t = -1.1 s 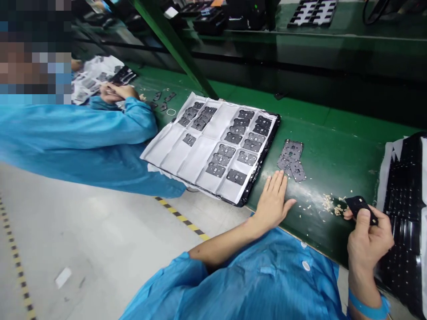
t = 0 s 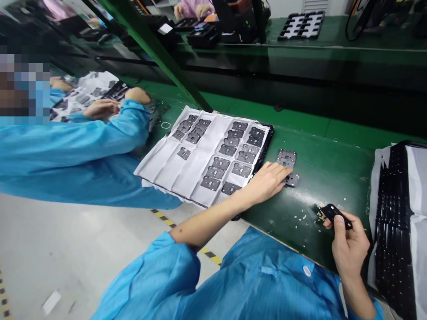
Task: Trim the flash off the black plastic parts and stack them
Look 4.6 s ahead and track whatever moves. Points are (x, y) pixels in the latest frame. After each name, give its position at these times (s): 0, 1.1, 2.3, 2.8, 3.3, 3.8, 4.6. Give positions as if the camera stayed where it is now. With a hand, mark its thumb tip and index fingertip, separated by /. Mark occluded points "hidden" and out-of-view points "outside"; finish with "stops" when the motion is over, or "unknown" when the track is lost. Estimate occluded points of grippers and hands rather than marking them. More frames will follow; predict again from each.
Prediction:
black plastic plate with cutouts: (336, 216) (304, 200) (306, 203) (308, 206) (306, 206) (301, 206) (309, 205)
dark gray plastic plate with cutouts: (290, 179) (279, 172) stops
left hand: (285, 183)/(293, 172) (299, 201)/(290, 210) (299, 203)/(293, 214) (299, 206)/(294, 216) (296, 204)/(293, 213) (292, 196)/(287, 208) (300, 198)/(307, 203)
right hand: (337, 216)/(335, 213) (312, 203)/(306, 200) (316, 204)/(305, 204) (315, 206)/(306, 207) (313, 208)/(306, 207) (308, 213)/(300, 209) (316, 211)/(310, 214)

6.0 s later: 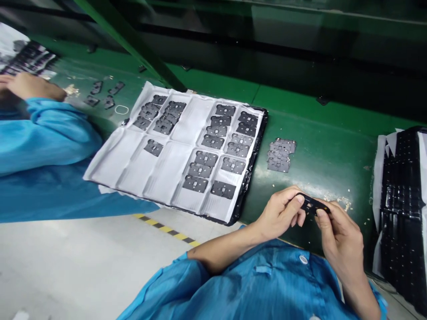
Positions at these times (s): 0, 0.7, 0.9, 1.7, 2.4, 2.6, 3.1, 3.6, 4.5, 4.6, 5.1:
black plastic plate with cutouts: (312, 205) (313, 209) (312, 207) (313, 209) (311, 209) (310, 209) (312, 211) (308, 205) (306, 201) (305, 200) (301, 202)
left hand: (308, 195)/(305, 208) (308, 200)/(304, 215) (308, 199)/(304, 213) (305, 203)/(311, 215) (302, 202)/(308, 215) (302, 203)/(307, 215) (305, 206)/(306, 219) (309, 215)/(306, 209) (302, 193)/(295, 201) (300, 191)/(295, 201) (292, 193)/(292, 204)
right hand: (318, 210)/(308, 205) (322, 208)/(317, 206) (323, 210)/(315, 207) (325, 210)/(316, 207) (324, 209)/(315, 208) (323, 209)/(314, 207) (323, 204)/(316, 211) (317, 206)/(313, 200) (314, 200)/(310, 205) (313, 200)/(309, 206) (311, 199)/(302, 208)

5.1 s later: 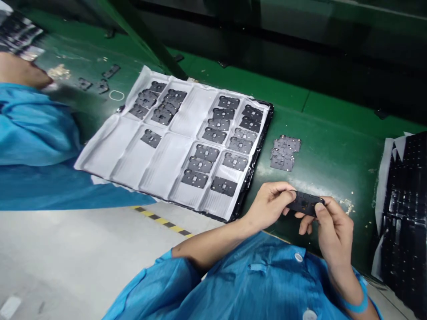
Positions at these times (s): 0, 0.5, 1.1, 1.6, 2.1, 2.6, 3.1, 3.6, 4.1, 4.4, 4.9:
black plastic plate with cutouts: (306, 204) (300, 206) (288, 171) (281, 170) stops
black plastic plate with cutouts: (195, 179) (195, 179) (195, 179) (200, 178) (253, 192) (305, 199) (321, 205) (318, 208) (317, 207) (313, 206) (314, 209)
left hand: (297, 194)/(296, 205) (294, 195)/(296, 196) (277, 167)/(280, 171) (192, 181)/(197, 174) (246, 196)/(249, 196) (302, 204)/(296, 209) (316, 210)/(310, 213) (316, 214)/(307, 217) (309, 209)/(308, 214) (309, 206)/(305, 214) (302, 200)/(300, 214)
right hand: (316, 201)/(306, 210) (309, 203)/(296, 203) (306, 194)/(304, 186) (300, 197)/(301, 191) (276, 204)/(275, 185) (315, 197)/(304, 195) (329, 201)/(319, 203) (325, 206)/(316, 206) (331, 210)/(318, 204) (336, 213)/(324, 208) (318, 213)/(312, 228)

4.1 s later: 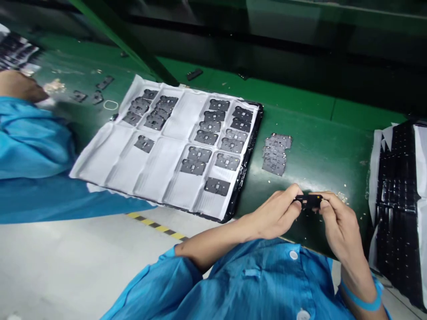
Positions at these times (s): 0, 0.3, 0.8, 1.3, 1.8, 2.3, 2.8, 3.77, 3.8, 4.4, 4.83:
black plastic plate with cutouts: (309, 201) (304, 200) (305, 202) (305, 204) (305, 203) (302, 202) (315, 198) (306, 201) (306, 201) (306, 207) (304, 209)
left hand: (300, 203)/(299, 208) (300, 200)/(298, 209) (292, 194)/(291, 209) (289, 205)/(291, 212) (293, 196)/(291, 209) (289, 196)/(288, 206) (274, 201)/(289, 200) (300, 190)/(298, 193) (299, 190)/(297, 193) (299, 197)/(299, 203) (295, 201)/(297, 209)
right hand: (323, 203)/(310, 198) (328, 205)/(315, 201) (309, 207)/(305, 222) (309, 207)/(303, 222) (308, 207)/(302, 222) (304, 209)/(300, 223) (319, 204)/(311, 222) (308, 208)/(301, 223) (308, 208)/(301, 223) (313, 208)/(305, 204) (313, 208)/(303, 206)

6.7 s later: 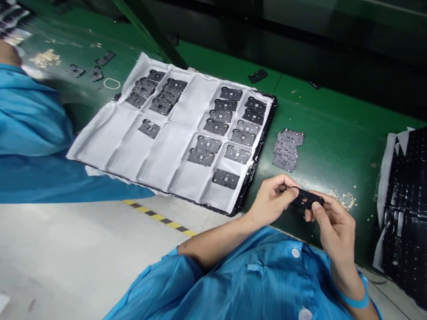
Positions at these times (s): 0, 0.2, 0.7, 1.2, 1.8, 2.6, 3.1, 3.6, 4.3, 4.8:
black plastic plate with cutouts: (306, 199) (308, 199) (307, 200) (289, 169) (290, 174) stops
black plastic plate with cutouts: (225, 179) (225, 179) (225, 179) (225, 179) (223, 180) (325, 209) (323, 203) (322, 208) (326, 210) (321, 204)
left hand: (304, 191)/(298, 193) (303, 190)/(297, 194) (297, 201)/(300, 200) (276, 162)/(279, 158) (222, 183)/(224, 177) (319, 209)/(299, 215) (325, 205)/(311, 209) (321, 212)/(310, 220) (319, 212)/(309, 218) (318, 209)/(302, 213)
right hand: (314, 202)/(307, 195) (317, 196)/(307, 196) (311, 204)/(307, 199) (308, 199)/(301, 195) (263, 206)/(257, 190) (326, 209)/(318, 216) (317, 211)/(312, 215) (332, 211)/(325, 206) (329, 206)/(320, 206) (326, 203)/(314, 205)

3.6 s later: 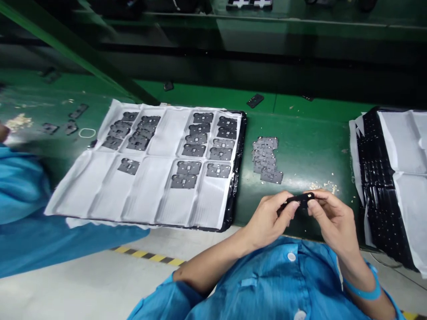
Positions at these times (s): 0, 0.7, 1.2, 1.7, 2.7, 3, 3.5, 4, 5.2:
left hand: (299, 204)/(294, 214) (299, 205)/(292, 213) (298, 202)/(288, 211) (296, 201)/(288, 208) (291, 195)/(290, 209) (289, 193)/(285, 210) (288, 191)/(284, 208) (289, 200)/(285, 207) (288, 203)/(286, 209)
right hand: (309, 200)/(304, 198) (308, 197)/(301, 199) (304, 194)/(296, 200) (305, 193)/(297, 197) (310, 200)/(305, 208) (308, 204)/(303, 210) stops

